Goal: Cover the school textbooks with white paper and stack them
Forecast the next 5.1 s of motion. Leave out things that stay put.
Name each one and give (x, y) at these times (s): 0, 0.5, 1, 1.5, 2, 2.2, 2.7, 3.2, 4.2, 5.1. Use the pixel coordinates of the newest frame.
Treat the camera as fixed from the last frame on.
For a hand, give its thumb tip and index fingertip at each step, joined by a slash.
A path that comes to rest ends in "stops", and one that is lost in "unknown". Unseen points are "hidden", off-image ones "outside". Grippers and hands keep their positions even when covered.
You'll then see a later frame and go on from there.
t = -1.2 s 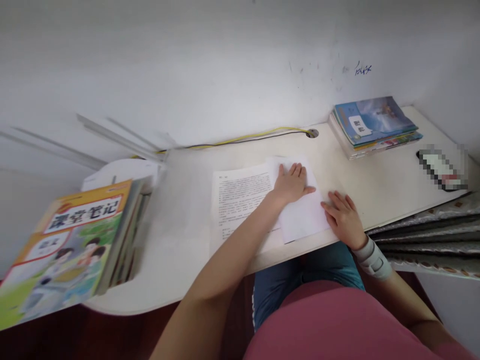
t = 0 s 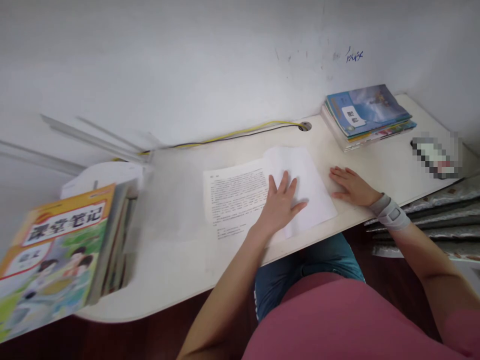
open textbook with printed page: (243, 205) (243, 205) (244, 205) (244, 204) (246, 203) (248, 201) (251, 200) (252, 199) (256, 199) (258, 198)
white paper sheet: (301, 186) (303, 185) (302, 186) (304, 186) (306, 186) (307, 184) (309, 184) (310, 183) (311, 181) (313, 182)
left hand: (306, 203)/(297, 179) (304, 194)/(290, 172) (300, 211)/(291, 184) (301, 203)/(289, 182) (303, 203)/(292, 181) (306, 201)/(292, 180) (306, 198)/(294, 178) (308, 198)/(296, 177) (311, 193)/(298, 177) (306, 207)/(292, 178)
right hand: (332, 195)/(327, 176) (337, 181)/(332, 168) (335, 186)/(331, 171) stops

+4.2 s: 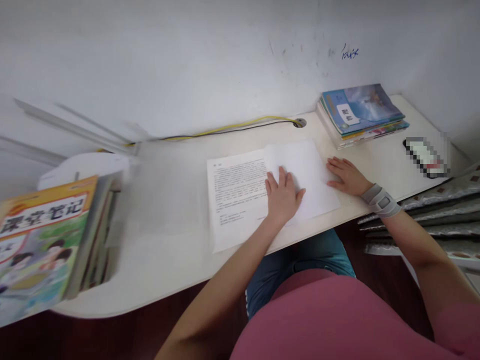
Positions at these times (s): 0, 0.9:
left hand: (304, 190)/(291, 174) (298, 204)/(285, 175)

